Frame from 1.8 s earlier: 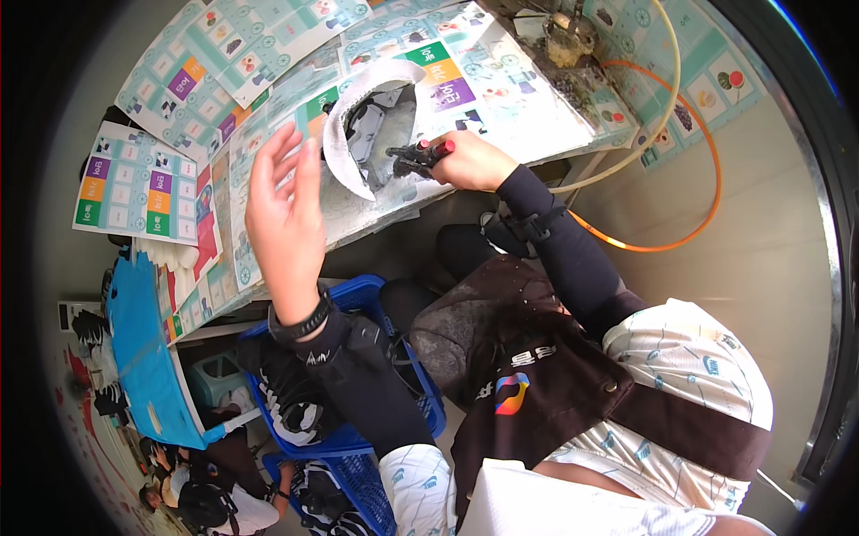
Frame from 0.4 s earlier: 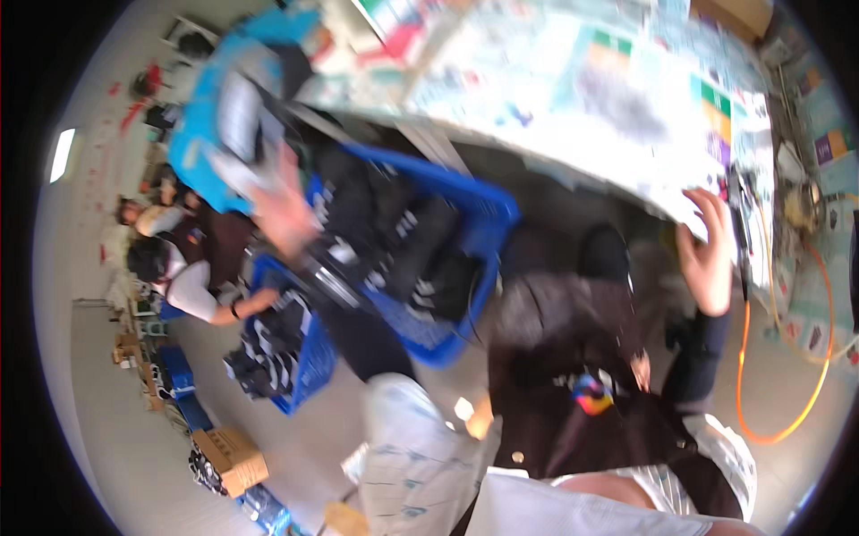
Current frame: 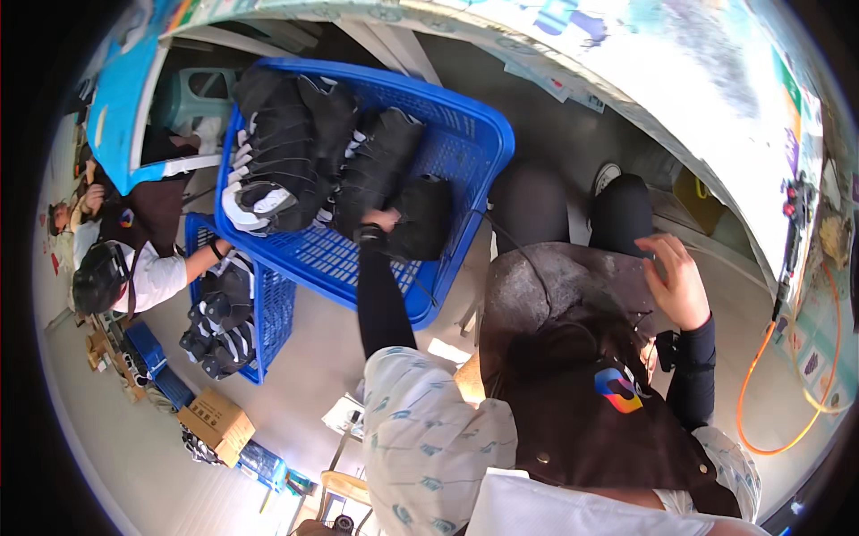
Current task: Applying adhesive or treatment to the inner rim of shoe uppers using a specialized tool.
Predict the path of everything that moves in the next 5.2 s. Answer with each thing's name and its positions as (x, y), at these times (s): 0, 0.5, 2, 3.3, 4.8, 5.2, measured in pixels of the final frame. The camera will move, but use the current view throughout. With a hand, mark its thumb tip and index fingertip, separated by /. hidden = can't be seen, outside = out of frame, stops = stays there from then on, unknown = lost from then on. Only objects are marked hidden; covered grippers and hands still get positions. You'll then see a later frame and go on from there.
black shoe upper with white lining: (423, 217) (441, 215) (587, 168) (598, 224) (794, 106) (785, 104)
black spray gun with red knob and hoses: (797, 208) (797, 208) (797, 208) (797, 208) (790, 174) (805, 187)
left hand: (395, 214)/(394, 212) (413, 224)/(432, 222) (568, 321)/(554, 288) (581, 237)/(582, 241) unknown
right hand: (655, 261)/(648, 242) (634, 247)/(625, 230) (650, 243)/(651, 185) (635, 222)/(632, 227) (787, 190)/(795, 188) (794, 211)/(781, 212)

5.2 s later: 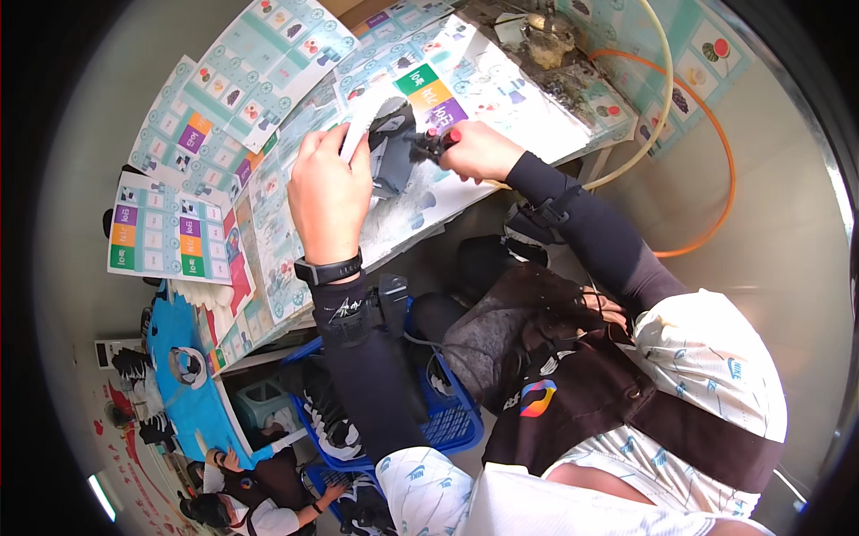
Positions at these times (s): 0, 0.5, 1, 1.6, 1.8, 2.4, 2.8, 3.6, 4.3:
black shoe upper with white lining: (384, 143) (387, 140) (378, 122) (380, 145) (381, 140) (376, 142) (376, 142) (372, 145) (364, 159)
black spray gun with red knob and hoses: (435, 145) (435, 143) (449, 134) (432, 141) (434, 138) (428, 146) (426, 141) (417, 145) (413, 149)
left hand: (361, 132)/(346, 123) (366, 128)/(348, 122) (390, 117)/(362, 126) (367, 117)/(334, 125) (372, 116)/(341, 126) (371, 122)/(338, 129) (367, 125)/(335, 132) (360, 129)/(330, 138) (344, 156)/(324, 161)
right hand: (449, 165)/(455, 174) (451, 145)/(456, 153) (455, 142)/(463, 148) (447, 146)/(451, 151) (447, 143)/(452, 146) (441, 150)/(445, 152) (438, 146)/(442, 147) (428, 149)/(431, 151) (423, 156)/(427, 154)

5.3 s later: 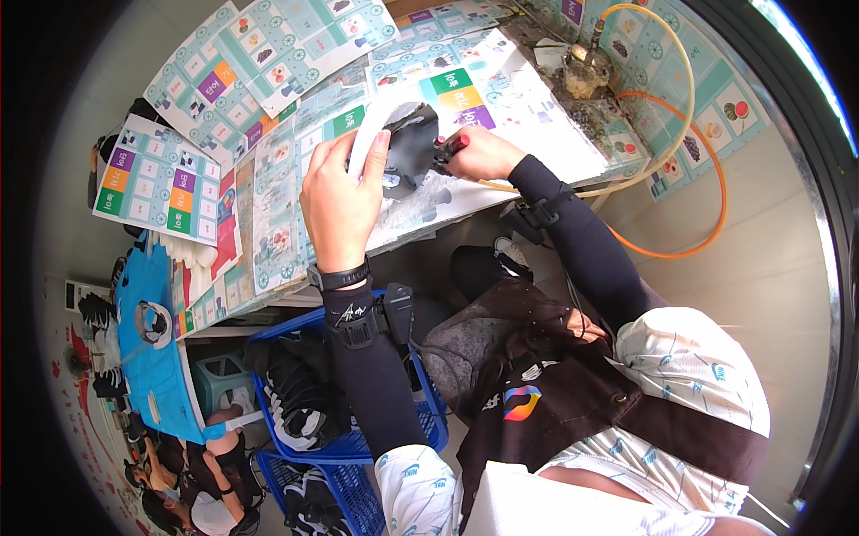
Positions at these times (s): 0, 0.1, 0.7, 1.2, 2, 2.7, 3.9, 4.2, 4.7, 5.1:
black spray gun with red knob and hoses: (447, 151) (440, 157) (441, 158) (441, 161) (440, 166) (443, 148) (453, 151) (452, 150) (450, 160) (453, 131)
right hand: (454, 164)/(459, 166) (457, 169)/(462, 171) (456, 170)/(463, 172) (457, 176)/(469, 179) (462, 182)/(468, 183) (452, 158)/(456, 162) (464, 163)/(470, 169) (463, 157)/(469, 161) (464, 173)/(473, 178) (466, 136)/(466, 144)

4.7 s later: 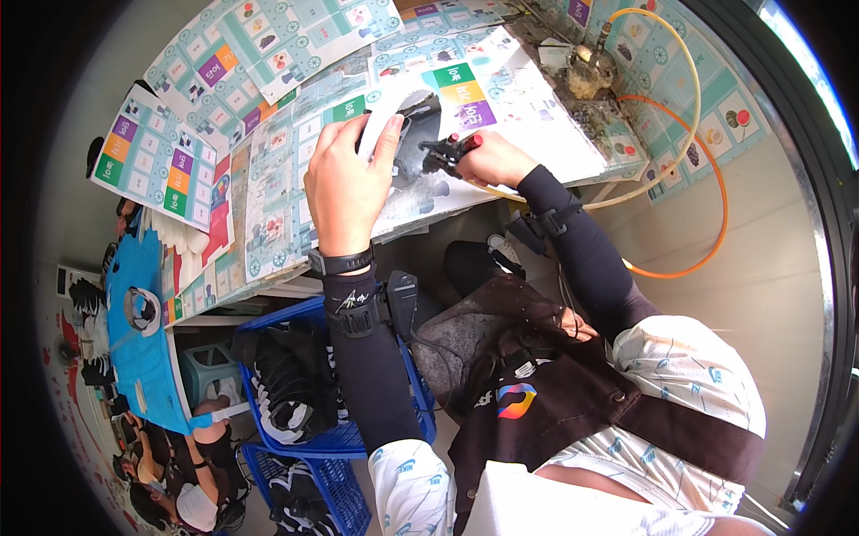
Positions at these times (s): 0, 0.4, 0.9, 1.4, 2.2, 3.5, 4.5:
black shoe upper with white lining: (409, 129) (409, 124) (411, 111) (411, 115) (420, 109) (411, 112) (414, 111)
black spray gun with red knob and hoses: (450, 153) (454, 125) (449, 128) (449, 129) (459, 121) stops
left hand: (399, 117)/(364, 122) (398, 104)/(366, 113) (405, 82)/(371, 103) (406, 85)/(369, 98) (410, 77)/(379, 87) (403, 89)/(372, 102) (412, 84)/(380, 99)
right hand: (463, 167)/(472, 172) (467, 130)/(466, 138) (462, 133)/(459, 135) (460, 136)/(454, 134) (461, 128)/(462, 129) (467, 134)/(465, 133) (471, 137)/(470, 133)

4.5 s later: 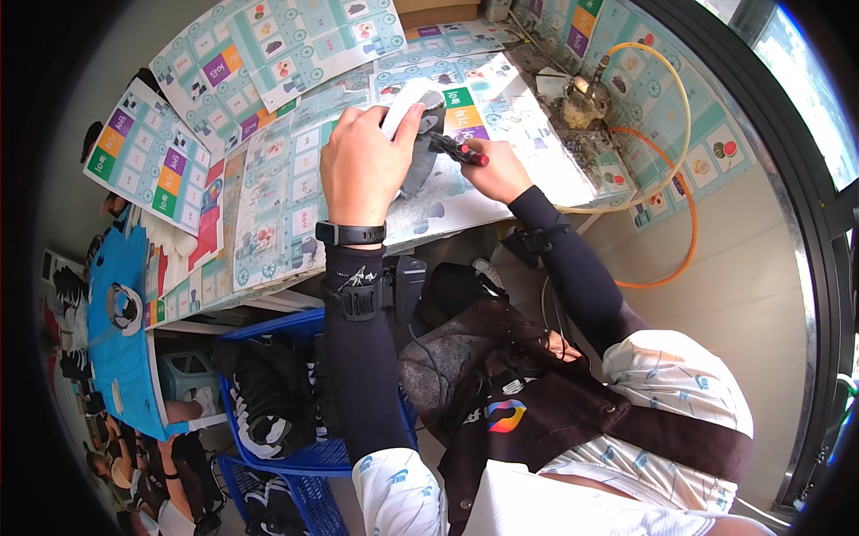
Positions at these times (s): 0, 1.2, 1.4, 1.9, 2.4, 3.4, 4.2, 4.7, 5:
black shoe upper with white lining: (420, 131) (420, 132) (418, 132) (419, 133) (418, 133) (416, 135) (413, 136) (408, 140) (405, 142)
black spray gun with red knob and hoses: (459, 151) (468, 145) (466, 147) (464, 155) (463, 158) (459, 150) (453, 151) (446, 149) (438, 151)
left hand: (422, 105)/(387, 116) (420, 105)/(385, 115) (420, 106)/(384, 117) (418, 107)/(386, 118) (417, 108)/(385, 120) (414, 111)/(383, 120) (411, 112)/(382, 122) (402, 117)/(375, 128) (396, 119)/(369, 133)
right hand: (469, 161)/(468, 157) (477, 156)/(475, 148) (477, 158)/(473, 151) (473, 160)/(469, 157) (469, 164)/(468, 163) (463, 156)/(465, 158) (458, 154)/(463, 158) (451, 155)/(454, 158) (447, 156)/(449, 158)

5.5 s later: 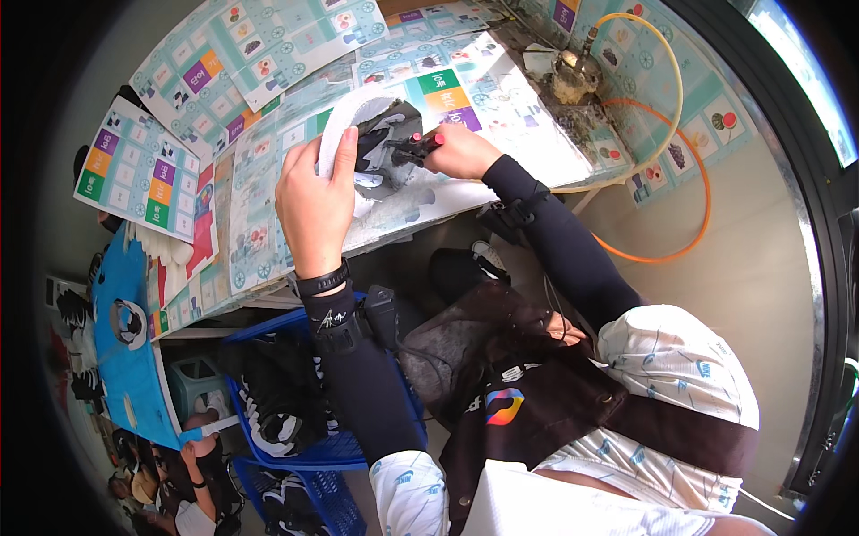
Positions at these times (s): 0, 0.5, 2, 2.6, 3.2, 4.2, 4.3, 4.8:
black spray gun with red knob and hoses: (416, 147) (411, 154) (418, 164) (437, 135) (437, 146) (430, 139) stops
right hand: (429, 153)/(437, 157) (425, 164)/(432, 163) (437, 177)/(444, 179) (449, 138)/(453, 141) (452, 160)/(460, 166) (438, 151)/(448, 155) stops

